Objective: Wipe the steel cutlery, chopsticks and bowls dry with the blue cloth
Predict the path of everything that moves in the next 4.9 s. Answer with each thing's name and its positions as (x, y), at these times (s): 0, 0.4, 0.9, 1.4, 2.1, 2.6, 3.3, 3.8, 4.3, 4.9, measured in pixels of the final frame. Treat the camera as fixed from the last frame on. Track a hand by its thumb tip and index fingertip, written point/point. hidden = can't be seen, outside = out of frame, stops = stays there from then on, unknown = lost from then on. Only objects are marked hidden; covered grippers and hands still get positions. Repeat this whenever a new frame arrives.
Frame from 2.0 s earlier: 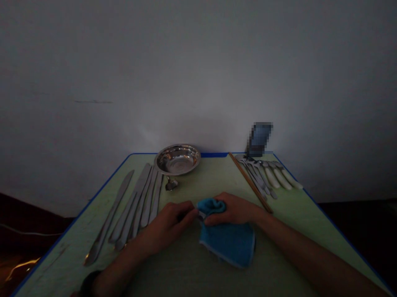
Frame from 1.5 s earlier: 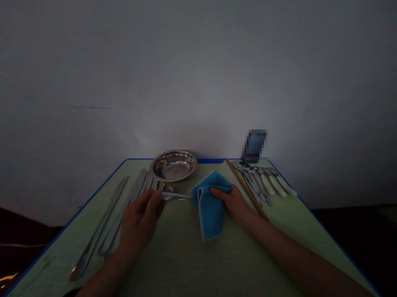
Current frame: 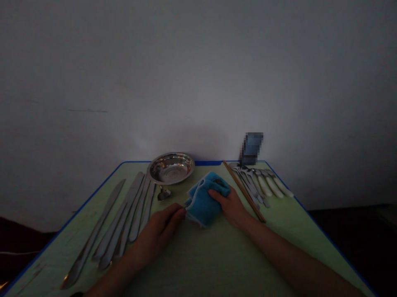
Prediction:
blue cloth: (205, 200) (205, 204) (206, 203) (206, 205) (207, 202) (207, 209) (206, 203) (205, 210) (212, 201) (207, 205)
slender steel spoon: (188, 209) (192, 200) (194, 197) (192, 200) (195, 197) (195, 198) (186, 211) (188, 207) (195, 224) (205, 201)
left hand: (186, 212)/(184, 226) (181, 204)/(181, 213) (174, 198)/(182, 201) (177, 200)/(183, 202) (178, 204)/(183, 202) (175, 202)/(181, 198) (185, 209)/(186, 217) (182, 207)/(180, 216) (194, 237)/(202, 220) (197, 229)/(193, 248)
right hand: (210, 191)/(209, 184) (209, 193)/(208, 187) (211, 190)/(210, 188) (210, 191)/(209, 187) (212, 191)/(211, 183) (206, 198)/(208, 187) (217, 184)/(214, 194) (210, 190)/(210, 199) (216, 184)/(214, 188) (213, 186)/(211, 189)

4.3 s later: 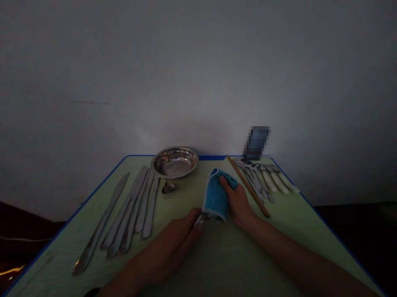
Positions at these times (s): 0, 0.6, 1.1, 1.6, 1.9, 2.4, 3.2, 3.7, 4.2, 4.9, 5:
blue cloth: (216, 195) (211, 198) (214, 196) (206, 224) stops
slender steel spoon: (202, 217) (212, 194) (195, 200) hidden hidden (259, 177) (239, 178) (234, 164) stops
round-headed steel spoon: (168, 186) (168, 186) (168, 186) (168, 186) (168, 186) (168, 186) (168, 186) (168, 186) (164, 185) (153, 185) (163, 171)
left hand: (199, 229)/(206, 213) (201, 221)/(198, 240) (172, 200)/(168, 225) (186, 194)/(187, 220) (221, 190)/(220, 214) (166, 182)/(153, 193) (166, 184)/(156, 196) (172, 186)/(160, 196) (171, 198)/(165, 206) (158, 180)/(159, 182) (165, 172)/(166, 174)
right hand: (221, 177)/(218, 182) (218, 179)/(215, 183) (222, 177)/(218, 181) (220, 190)/(212, 177) (251, 168)/(246, 174) (239, 174)/(245, 181) (234, 173)/(237, 181) (220, 176)/(221, 177) (207, 195)/(208, 192) (194, 203)/(186, 175) (184, 197)/(176, 183)

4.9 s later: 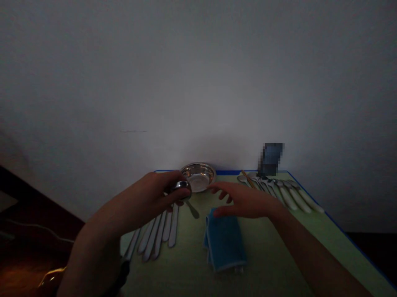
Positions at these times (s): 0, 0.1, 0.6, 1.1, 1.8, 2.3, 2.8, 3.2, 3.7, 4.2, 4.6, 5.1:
blue cloth: (225, 241) (225, 241) (225, 241) (225, 241) (224, 237) (248, 160) (220, 172) (220, 173) (225, 177) (228, 174) (220, 177) (225, 169)
round-headed steel spoon: (186, 199) (193, 189) (208, 184) (201, 179) (189, 186) (194, 182) (195, 193) (196, 193) (200, 196) (201, 193) (200, 200) (214, 185)
left hand: (189, 195)/(188, 196) (194, 188)/(193, 190) (204, 181)/(208, 174) (205, 172)/(205, 173) (204, 191)/(194, 197) (200, 186)/(200, 196) (212, 183)/(202, 200) (211, 182)/(205, 197) (219, 188)/(214, 201) (214, 184)/(211, 198) (217, 190)/(211, 203) (216, 187)/(215, 198)
right hand: (215, 216)/(207, 190) (208, 210)/(200, 197) (207, 197)/(209, 209) (210, 202)/(211, 210) (225, 230)/(222, 212) (249, 151)/(248, 157) (227, 167)/(221, 183) (228, 177)/(222, 169) (218, 176)/(218, 176) (224, 171)/(219, 167) (219, 178)/(219, 172) (225, 172)/(227, 164)

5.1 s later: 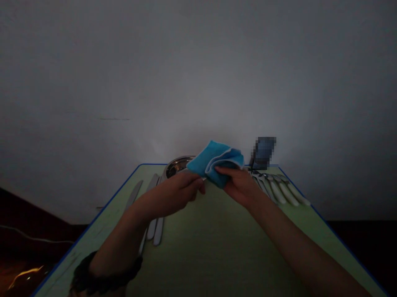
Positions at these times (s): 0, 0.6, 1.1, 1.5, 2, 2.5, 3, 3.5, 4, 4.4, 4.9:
blue cloth: (215, 162) (215, 160) (225, 156) (215, 189) (226, 188) (214, 196) (221, 187) (227, 152) (219, 172) (215, 191) (218, 198)
round-headed steel spoon: (203, 179) (208, 177) (212, 176) (196, 190) (205, 190) (204, 191) (204, 193) (202, 159) (204, 174) (202, 188) (199, 185)
left hand: (205, 181)/(204, 194) (204, 179)/(202, 193) (209, 179)/(203, 195) (196, 185)/(188, 201) (179, 194)/(178, 205) (193, 203)/(190, 214) (188, 191)/(179, 205) (167, 169)/(159, 188) (184, 176)/(178, 193) (195, 187)/(186, 204) (196, 186)/(184, 201)
right hand: (216, 166)/(218, 157) (221, 158)/(219, 156) (226, 154)/(222, 168) (215, 196)/(207, 188) (226, 193)/(224, 194) (209, 200)/(212, 204) (223, 190)/(224, 191) (234, 150)/(218, 153) (217, 166)/(221, 160) (211, 178)/(212, 179) (215, 191)/(213, 191)

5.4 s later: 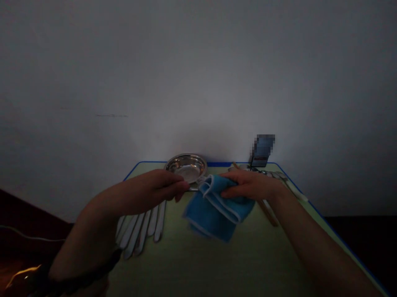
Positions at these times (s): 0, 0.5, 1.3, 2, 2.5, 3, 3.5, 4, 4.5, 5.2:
blue cloth: (218, 206) (211, 172) (220, 186) (228, 200) (222, 207) (233, 201) (222, 183) (211, 175) (220, 184) (220, 190)
round-headed steel spoon: (198, 188) (199, 170) (203, 179) (204, 192) hidden hidden (202, 177) (199, 169) (197, 172) (196, 176)
left hand: (190, 185)/(180, 201) (195, 170)/(186, 188) (190, 182)/(177, 200) (194, 196)/(183, 213) (208, 198)/(200, 216) unknown
right hand: (220, 194)/(211, 193) (216, 158)/(215, 166) (222, 178)/(221, 183) (219, 197)/(219, 198) (214, 201)/(213, 202) (226, 197)/(228, 197) (217, 169)/(219, 173) (215, 163)/(211, 161) (216, 170)/(216, 173) (214, 176)/(215, 179)

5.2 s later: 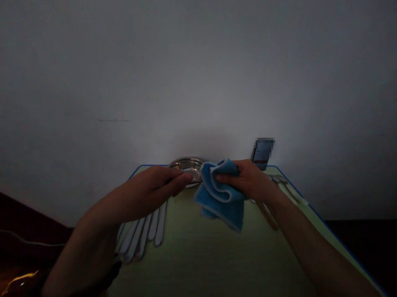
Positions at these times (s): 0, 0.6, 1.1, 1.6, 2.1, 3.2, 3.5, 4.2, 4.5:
blue cloth: (221, 193) (236, 165) (229, 161) (224, 166) (228, 163) (218, 166) (232, 159) (226, 170) (226, 170)
round-headed steel spoon: (198, 180) (207, 174) (214, 169) (220, 176) (227, 183) (228, 165) (231, 179) (214, 173) hidden
left hand: (193, 181)/(187, 198) (223, 179)/(218, 192) (209, 176)/(199, 194) (227, 188)/(221, 202) (228, 198)/(222, 218) (224, 182)/(220, 197) (231, 190)/(220, 206) (209, 178)/(197, 193) (212, 173)/(204, 189)
right hand: (215, 179)/(216, 182) (237, 152)/(233, 160) (234, 150)/(232, 157) (225, 162)/(226, 167) (236, 157)/(241, 166) (227, 159)/(221, 164) (240, 150)/(237, 151) (230, 154)/(234, 171) (229, 157)/(223, 164)

